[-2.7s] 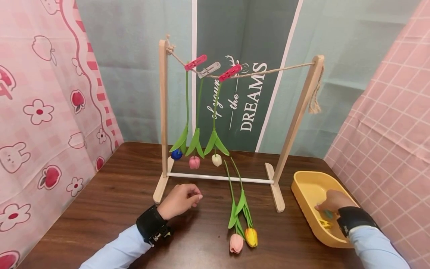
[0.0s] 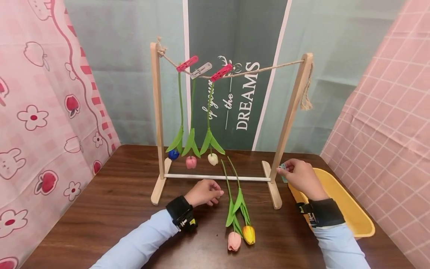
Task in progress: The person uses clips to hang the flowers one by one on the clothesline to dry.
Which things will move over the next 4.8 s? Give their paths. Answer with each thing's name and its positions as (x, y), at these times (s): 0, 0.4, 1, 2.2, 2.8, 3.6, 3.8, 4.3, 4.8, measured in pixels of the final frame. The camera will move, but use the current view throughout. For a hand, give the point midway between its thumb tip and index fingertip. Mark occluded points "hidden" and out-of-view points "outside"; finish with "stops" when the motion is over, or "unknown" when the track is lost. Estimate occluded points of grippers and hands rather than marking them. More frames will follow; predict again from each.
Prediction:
pale pink tulip: (231, 204) (231, 204) (231, 204) (227, 203) (226, 202) (228, 192) (229, 187) (230, 175) (227, 158)
light blue clothespin: (283, 173) (273, 172) (265, 171) (261, 172) (261, 169) (264, 145) (264, 137) (260, 121) (260, 98)
left hand: (226, 195) (231, 196) (235, 197) (232, 196) (234, 190) (237, 180) (239, 176) (240, 163) (237, 146)
right hand: (287, 172) (277, 171) (268, 170) (263, 172) (263, 168) (267, 142) (267, 135) (265, 118) (266, 92)

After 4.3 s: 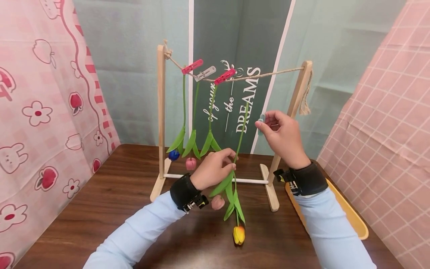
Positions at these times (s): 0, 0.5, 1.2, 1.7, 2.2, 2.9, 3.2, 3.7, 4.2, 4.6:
pale pink tulip: (230, 175) (228, 159) (227, 149) (226, 148) (226, 149) (226, 149) (226, 148) (226, 149) (228, 144) (228, 144)
light blue clothespin: (261, 123) (262, 101) (254, 68) (245, 65) (239, 71) (239, 75) (236, 78) stops
left hand: (241, 164) (238, 147) (237, 138) (236, 137) (236, 137) (234, 137) (234, 137) (234, 137) (232, 137) (228, 139)
right hand: (265, 120) (268, 96) (261, 57) (252, 53) (246, 59) (246, 62) (244, 65) (242, 68) (241, 65) (242, 62)

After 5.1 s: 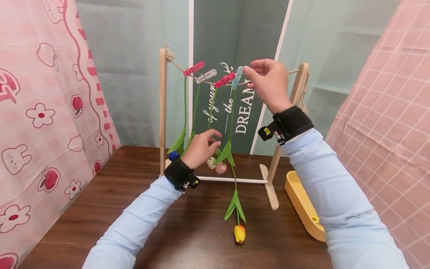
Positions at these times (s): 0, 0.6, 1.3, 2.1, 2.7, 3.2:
left hand: (225, 140) (222, 146) (222, 158) (225, 178) (218, 188) (211, 193)
right hand: (251, 66) (259, 82) (269, 110) (284, 136) (296, 155) (305, 171)

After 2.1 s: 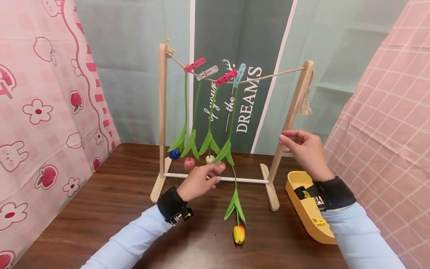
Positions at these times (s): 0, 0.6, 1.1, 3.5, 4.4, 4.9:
yellow clothespin: (319, 222) (319, 222) (319, 222) hidden hidden (310, 203)
left hand: (225, 178) (218, 189) (211, 194) (205, 200) stops
right hand: (286, 136) (298, 155) (307, 172) unknown

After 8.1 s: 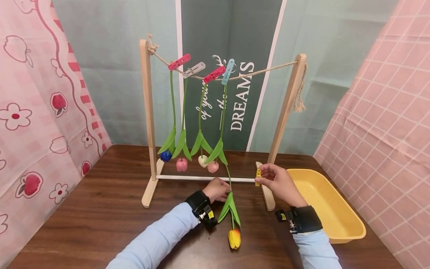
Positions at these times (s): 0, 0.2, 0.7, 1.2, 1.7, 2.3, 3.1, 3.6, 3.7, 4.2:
yellow-orange tulip: (230, 199) (231, 199) (237, 199) (240, 193) (239, 185) (240, 170) (241, 152) (240, 147) stops
yellow clothespin: (258, 177) (259, 177) (264, 174) (268, 158) (267, 139) (270, 112) (272, 79) (263, 61) (262, 58) (258, 56)
left hand: (236, 192) (237, 192) (244, 191) (249, 185) (251, 175) (251, 160) (251, 145) (250, 138) stops
right hand: (263, 178) (264, 177) (269, 173) (275, 158) (274, 138) (277, 110) (279, 73) (269, 54) (268, 51) (263, 46)

